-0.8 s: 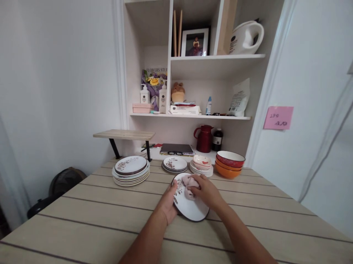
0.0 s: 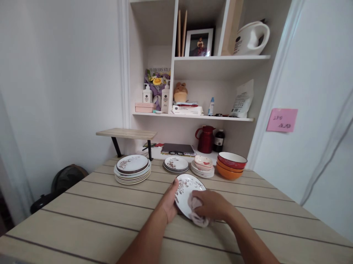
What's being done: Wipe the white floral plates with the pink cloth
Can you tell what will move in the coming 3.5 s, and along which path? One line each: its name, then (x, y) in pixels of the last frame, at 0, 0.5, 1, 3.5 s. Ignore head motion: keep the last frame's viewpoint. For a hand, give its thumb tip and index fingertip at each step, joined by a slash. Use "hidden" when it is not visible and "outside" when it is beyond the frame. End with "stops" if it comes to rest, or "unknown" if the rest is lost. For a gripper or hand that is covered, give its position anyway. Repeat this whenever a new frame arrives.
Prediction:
white floral plate with dark rim: (191, 197) (193, 199) (195, 203) (191, 197)
pink cloth: (197, 209) (198, 206) (196, 191) hidden
right hand: (197, 209)/(194, 202) (196, 208)/(194, 202) (199, 197)/(193, 185) unknown

